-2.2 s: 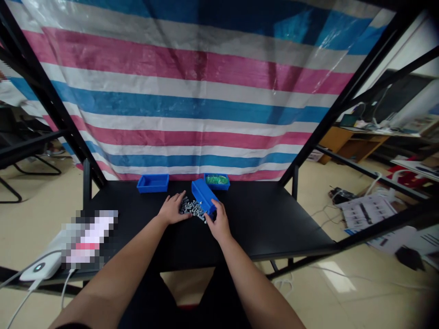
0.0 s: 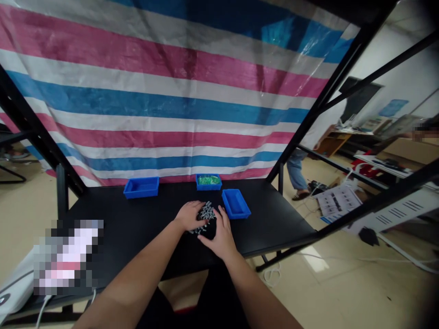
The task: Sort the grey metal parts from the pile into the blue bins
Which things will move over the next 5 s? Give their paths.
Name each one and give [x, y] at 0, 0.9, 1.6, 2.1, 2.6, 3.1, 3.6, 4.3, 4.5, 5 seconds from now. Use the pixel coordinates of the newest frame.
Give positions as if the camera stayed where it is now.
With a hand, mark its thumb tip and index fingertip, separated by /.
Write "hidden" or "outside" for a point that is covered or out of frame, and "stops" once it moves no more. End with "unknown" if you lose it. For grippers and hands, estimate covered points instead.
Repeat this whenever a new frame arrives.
pile of grey metal parts: [204, 218] [183, 225] [185, 230] [185, 219] [185, 217] [185, 226] stops
left hand: [207, 223]/[206, 204] [176, 214]/[178, 215] [185, 253]/[174, 218] [186, 241]/[184, 203] [188, 235]/[186, 204] [189, 245]/[186, 212] [188, 243]/[184, 212] [188, 239]/[183, 211] [187, 238]/[183, 212] [184, 233]/[183, 216]
right hand: [203, 234]/[214, 211] [180, 229]/[180, 215] [186, 249]/[195, 214] [181, 234]/[184, 204] [181, 230]/[182, 207] [181, 241]/[182, 219] [191, 229]/[195, 211] [184, 247]/[188, 210] [206, 227]/[210, 214] [233, 213]/[239, 218]

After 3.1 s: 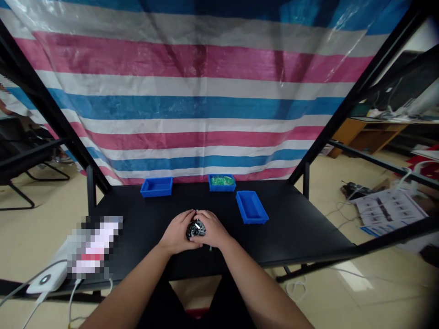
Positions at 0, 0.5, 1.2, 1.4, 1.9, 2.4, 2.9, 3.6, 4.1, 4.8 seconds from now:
blue plastic bin: [252, 207] [252, 207] [252, 207] [252, 207] [250, 210] [192, 194] [188, 185] stops
blue plastic bin: [222, 184] [222, 184] [222, 184] [222, 184] [222, 184] [222, 184] [222, 184] [223, 183] [232, 196] [215, 200]
left hand: [200, 248]/[197, 213] [199, 245]/[196, 213] [199, 241]/[194, 213] [198, 240]/[194, 213] [195, 235]/[195, 217] [185, 223]/[180, 212] [176, 211]/[175, 205] [181, 190]/[179, 188] [185, 227]/[181, 216] [197, 245]/[184, 211]
right hand: [192, 243]/[193, 220] [202, 232]/[207, 214] [195, 250]/[200, 212] [218, 231]/[222, 217] [247, 218]/[254, 223] [195, 208]/[202, 201] [208, 194]/[209, 190] [235, 185]/[236, 189] [243, 201]/[250, 204] [220, 219]/[224, 215]

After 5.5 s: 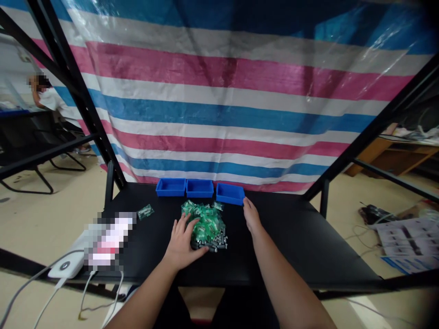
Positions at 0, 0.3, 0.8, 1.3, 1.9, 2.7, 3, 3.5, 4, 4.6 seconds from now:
small green bag of parts: [145, 212] [145, 212] [145, 212] [145, 212] [145, 212] [172, 204] [173, 204] [172, 205] [175, 202] [197, 202]
small green bag of parts: [218, 207] [218, 207] [218, 207] [218, 207] [218, 207] [226, 212] [226, 190] stops
left hand: [204, 247]/[199, 220] [199, 237]/[194, 217] [187, 195]/[188, 185] [190, 190]/[190, 184] [191, 190]/[190, 185] [172, 210]/[175, 204] [177, 208]/[175, 203] [177, 204]/[174, 200] [173, 199]/[168, 200] [192, 198]/[187, 199]

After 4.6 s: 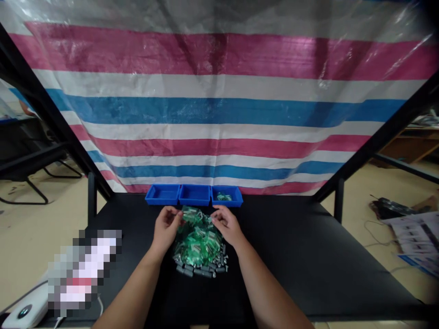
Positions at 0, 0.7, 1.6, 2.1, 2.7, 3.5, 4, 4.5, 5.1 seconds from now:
small green bag of parts: hidden hidden [186, 217] [197, 219] [219, 194] hidden hidden hidden hidden
small green bag of parts: hidden hidden hidden hidden [219, 229] [219, 195] [219, 194] hidden hidden
small green bag of parts: hidden hidden hidden hidden hidden [180, 215] [197, 217] [220, 208] [213, 212]
left hand: [183, 213]/[177, 213] [184, 225]/[179, 216] [181, 214]/[177, 212] [192, 223]/[190, 218] [183, 223]/[182, 216] [178, 218]/[178, 212] [194, 222]/[192, 221] [184, 222]/[180, 216] [188, 223]/[184, 217]
right hand: [213, 218]/[214, 208] [217, 218]/[220, 209] [220, 215]/[220, 216] [207, 223]/[207, 214] [222, 217]/[222, 215] [230, 206]/[236, 210] [205, 225]/[203, 216] [227, 206]/[231, 205] [220, 215]/[216, 212]

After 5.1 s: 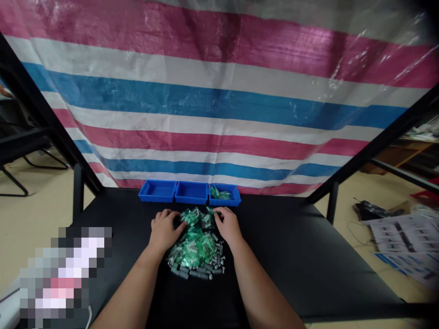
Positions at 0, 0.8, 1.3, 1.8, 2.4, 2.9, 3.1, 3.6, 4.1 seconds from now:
small green bag of parts: [190, 218] [199, 220] [248, 196] [255, 200] [245, 208] [224, 193] hidden hidden hidden
small green bag of parts: hidden [195, 212] [195, 212] [195, 212] [194, 217] [187, 214] [192, 218] [224, 195] [223, 195]
left hand: [184, 222]/[180, 215] [192, 222]/[189, 220] [187, 224]/[187, 214] [188, 222]/[191, 211] [188, 222]/[188, 221] [183, 219]/[186, 219] [186, 221]/[188, 220] [176, 220]/[177, 216] [176, 222]/[178, 216]
right hand: [217, 215]/[213, 211] [205, 224]/[205, 216] [221, 208]/[226, 207] [259, 208]/[260, 202] [249, 212]/[250, 213] [228, 210]/[229, 199] [219, 214]/[219, 201] [222, 203]/[227, 196] [211, 227]/[205, 214]

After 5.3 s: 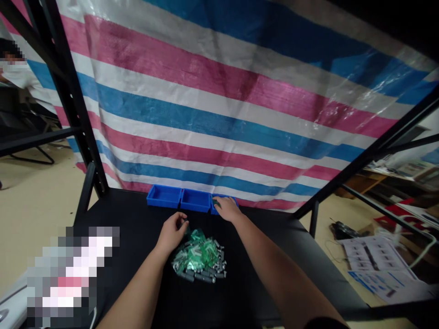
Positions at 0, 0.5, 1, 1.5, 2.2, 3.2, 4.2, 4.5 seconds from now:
small green bag of parts: hidden hidden [187, 227] [209, 221] [228, 203] hidden hidden hidden
bunch of green bags: hidden hidden hidden hidden hidden [211, 250] [208, 243] [226, 206]
left hand: [188, 222]/[187, 219] [188, 223]/[188, 219] [188, 221]/[188, 218] [198, 230]/[196, 224] [197, 232]/[196, 232] [197, 219]/[195, 221] [192, 216]/[190, 219] [192, 217]/[190, 220]
right hand: [216, 205]/[213, 200] [212, 203]/[212, 207] [212, 203]/[213, 203] [213, 220]/[215, 216] [218, 221]/[215, 217] [230, 207]/[225, 204] [210, 240]/[210, 236] [228, 211]/[228, 209]

